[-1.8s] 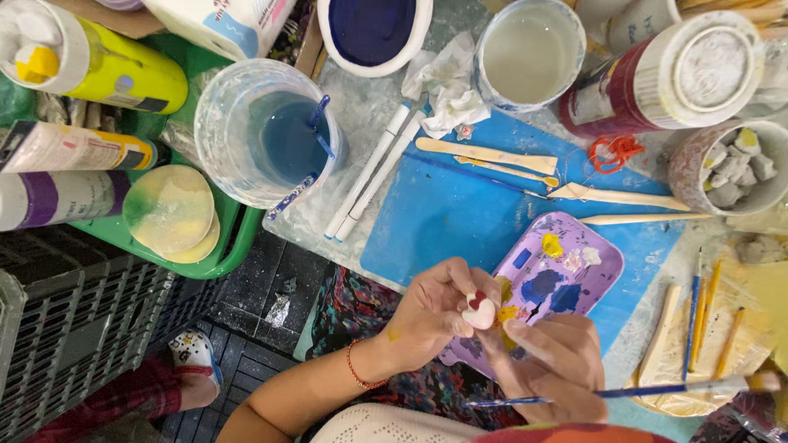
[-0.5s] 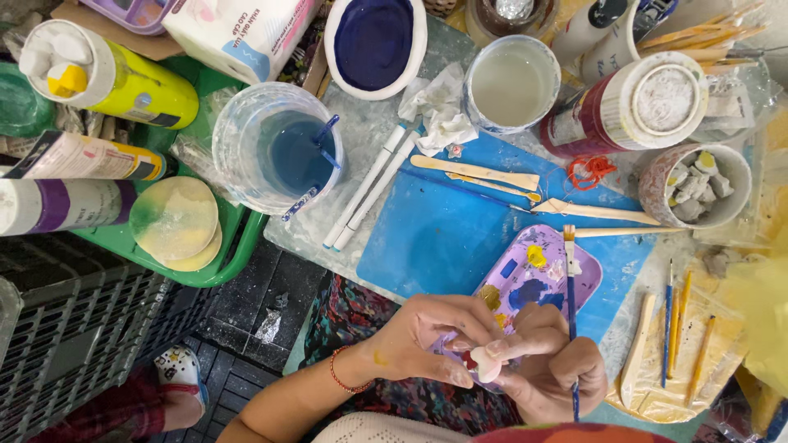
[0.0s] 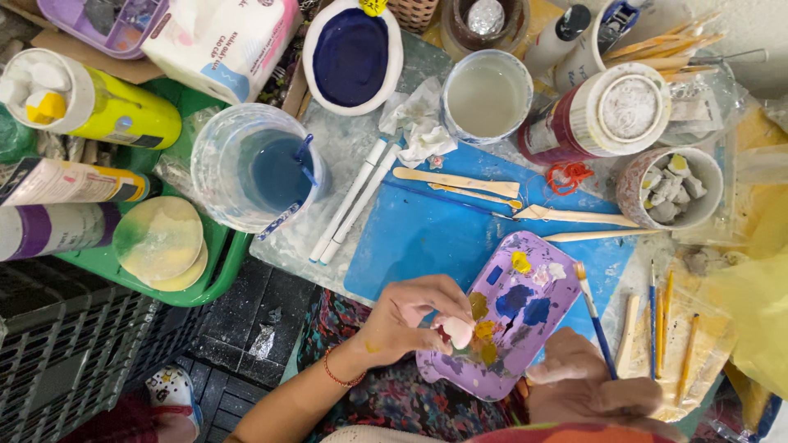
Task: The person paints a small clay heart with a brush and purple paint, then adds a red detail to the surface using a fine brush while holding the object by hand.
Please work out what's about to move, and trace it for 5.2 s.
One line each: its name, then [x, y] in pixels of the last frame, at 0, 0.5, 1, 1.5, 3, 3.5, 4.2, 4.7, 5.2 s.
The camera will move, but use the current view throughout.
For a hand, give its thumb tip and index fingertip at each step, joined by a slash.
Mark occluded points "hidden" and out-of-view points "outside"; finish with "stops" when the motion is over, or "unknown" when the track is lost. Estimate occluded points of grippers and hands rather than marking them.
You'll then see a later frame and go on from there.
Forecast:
small pink clay heart with red detail: [456, 331] [466, 332] [470, 333] [471, 332] [463, 327] [456, 337] [453, 354] [449, 344] [458, 356]
flat brush with paint-flecked dark blue handle: [598, 330] [584, 355] [582, 342] [595, 368] [577, 380] [607, 373] [583, 391] [573, 385] [588, 381]
left hand: [448, 356]/[463, 324] [453, 350]/[474, 320] [458, 353]/[481, 324] [458, 342]/[482, 323] [452, 338]/[476, 325] [443, 348]/[472, 335] [438, 363]/[473, 357] [437, 356]/[469, 349] [450, 372]/[479, 356]
right hand: [607, 415]/[582, 384] [605, 368]/[588, 358] [584, 337]/[573, 342] [597, 363]/[593, 349] [568, 370]/[575, 357] [595, 363]/[599, 358] [581, 381]/[604, 378] [584, 388]/[611, 388] [581, 375]/[589, 367]

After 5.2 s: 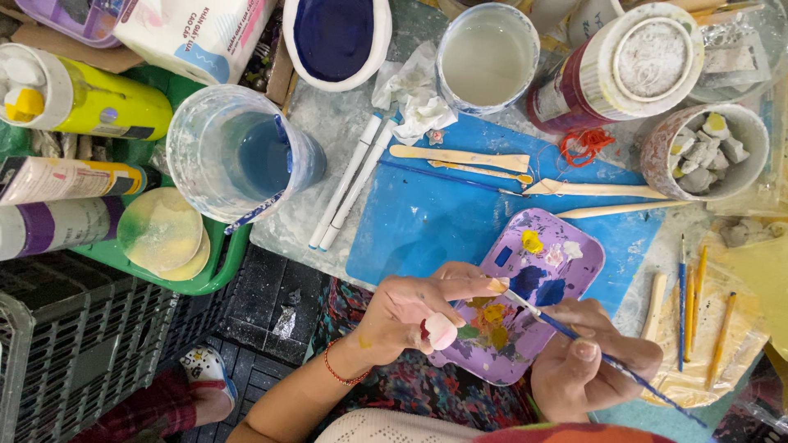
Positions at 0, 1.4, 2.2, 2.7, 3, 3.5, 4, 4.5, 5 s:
small pink clay heart with red detail: [438, 330] [439, 222] [416, 233] [418, 238] [416, 240] [414, 238] [422, 226] [432, 226] [432, 211]
flat brush with paint-flecked dark blue handle: [597, 354] [571, 209] [194, 176] stops
fine brush with bright blue handle: [451, 178] [451, 178] [451, 178] [451, 178] [450, 180] [602, 133] [636, 186] [73, 125] [154, 118]
left hand: [427, 348]/[463, 329] [431, 234]/[458, 219] [404, 253]/[434, 233] [402, 258]/[435, 239] [398, 259]/[434, 237] [398, 256]/[436, 238] [405, 245]/[442, 228] [430, 219]/[461, 200] [417, 227]/[450, 206]
right hand: [586, 347]/[597, 339] [480, 218]/[479, 192] [482, 205]/[489, 180] [481, 188]/[491, 173] [469, 200]/[474, 184] [535, 165]/[561, 131] [622, 202]/[655, 183] [165, 159]/[159, 123] [188, 113]/[197, 97]

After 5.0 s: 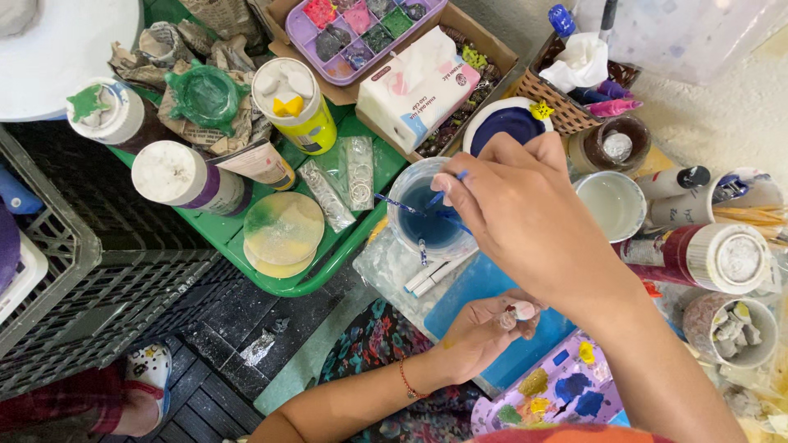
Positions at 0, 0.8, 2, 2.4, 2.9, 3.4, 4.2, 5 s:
small pink clay heart with red detail: [522, 310] [518, 318] [514, 319] [517, 316] [522, 312] [522, 311] [514, 321] [510, 326]
fine brush with bright blue handle: [443, 193] hidden hidden hidden [500, 193] [665, 201] [611, 249] [772, 274]
left hand: [509, 318]/[535, 311] [507, 326]/[534, 316] [507, 324]/[525, 324] [504, 326]/[523, 322] [511, 321]/[535, 316] [513, 320]/[540, 311] [501, 333]/[527, 323] [498, 338]/[527, 319]
right hand: [441, 190]/[445, 181] [459, 216]/[448, 207] [447, 223]/[435, 217] [449, 223]/[440, 217] [506, 178]/[499, 171] [712, 162]/[648, 188] [579, 239]/[589, 235] [707, 252]/[712, 255]

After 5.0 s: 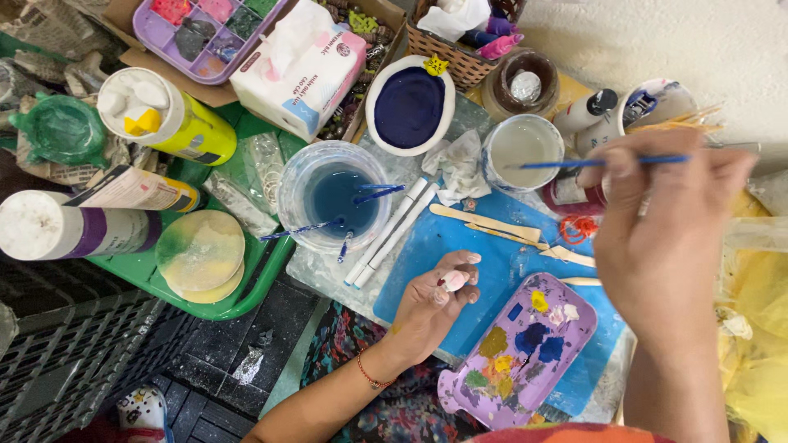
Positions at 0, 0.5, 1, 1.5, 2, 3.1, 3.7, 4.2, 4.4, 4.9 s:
small pink clay heart with red detail: [453, 281] [452, 281] [452, 280] [453, 278] [455, 279] [461, 307] [468, 330] [466, 330] [466, 331] [472, 333]
fine brush with bright blue handle: [597, 162] [534, 149] [573, 120] [617, 112] [488, 172] [641, 329] [619, 354] [616, 369] [610, 393] [667, 429]
left hand: [440, 295]/[472, 270] [440, 296]/[468, 282] [439, 294]/[470, 273] [441, 293]/[468, 277] [442, 292]/[471, 270] [451, 322]/[477, 311] [456, 341]/[481, 333] [454, 340]/[482, 332] [454, 342]/[482, 335] [464, 346]/[478, 334]
right hand: [604, 160]/[609, 162] [539, 140]/[553, 135] [559, 124]/[566, 126] [652, 95]/[640, 108] [493, 160]/[503, 158] [737, 330]/[678, 324] [696, 363]/[668, 337] [679, 381]/[697, 368] [679, 391]/[705, 382] outside

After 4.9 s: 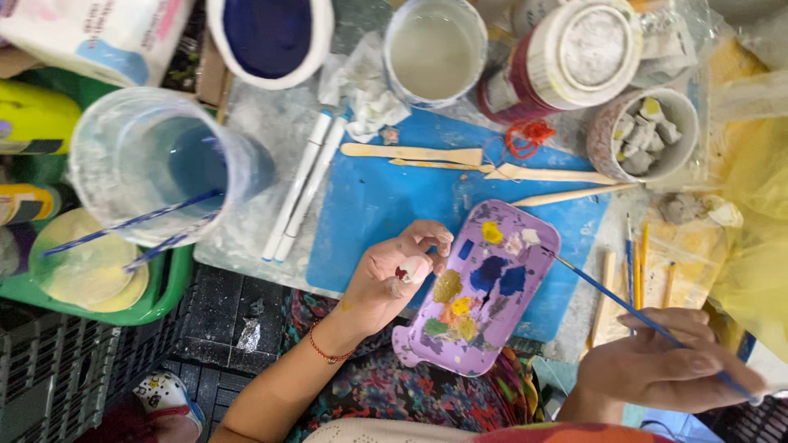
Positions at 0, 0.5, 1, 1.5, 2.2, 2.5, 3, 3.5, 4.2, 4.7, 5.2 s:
fine brush with bright blue handle: [646, 322] [598, 325] [590, 331] [600, 326] [616, 321] [564, 320] [532, 297] [531, 298] [535, 294] [529, 315] [547, 305]
left hand: [403, 286]/[423, 268] [404, 278]/[437, 246] [399, 286]/[421, 263] [395, 289]/[419, 264] [396, 287]/[420, 269] [400, 274]/[424, 253] [398, 270]/[427, 255] [394, 268]/[428, 255] [394, 268]/[428, 256] [398, 271]/[428, 260] [398, 272]/[427, 264]
right hand: [707, 357]/[716, 334] [641, 355]/[647, 343] [636, 358]/[637, 347] [660, 351]/[652, 337] [685, 354]/[667, 334] [630, 339]/[648, 324] [582, 307]/[577, 302] [588, 306]/[577, 301] [584, 300]/[574, 298] [593, 322]/[602, 309] [600, 317]/[630, 301]

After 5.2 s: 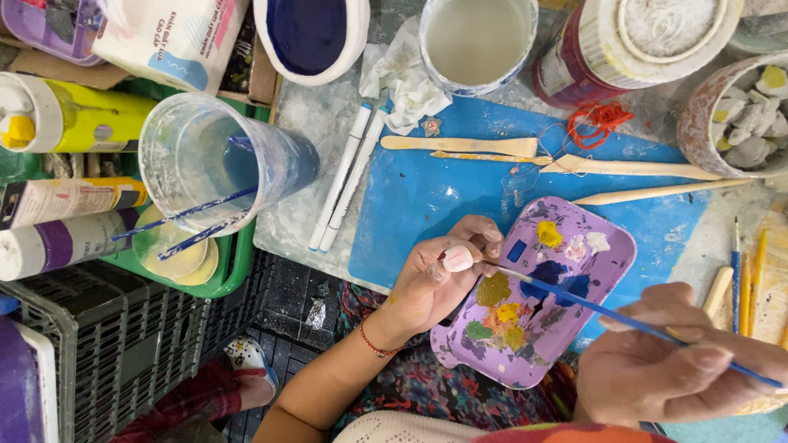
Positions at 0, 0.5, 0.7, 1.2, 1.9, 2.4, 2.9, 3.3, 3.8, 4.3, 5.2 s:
small pink clay heart with red detail: [457, 258] [460, 267] [460, 267] [460, 266] [459, 264] [488, 281] [494, 283] [498, 288] [508, 297] [520, 316] [522, 326]
fine brush with bright blue handle: [630, 322] [641, 339] [629, 321] [638, 329] [643, 323] [668, 346] [668, 336] [688, 334] [703, 346] [714, 358] outside
left hand: [439, 270]/[474, 264] [445, 283]/[467, 279] [445, 285]/[472, 279] [444, 283]/[477, 272] [441, 278]/[476, 269] [473, 293]/[507, 280] [476, 297]/[512, 283] [482, 303]/[516, 287] [489, 310]/[522, 293] [498, 329]/[529, 311] [509, 338]/[536, 317]
right hand: [706, 347]/[757, 332] [716, 359]/[730, 329] [705, 345]/[756, 324] [705, 354]/[755, 341] [724, 347]/[760, 332] [767, 383]/outside [787, 369]/outside outside outside/[779, 356] outside outside

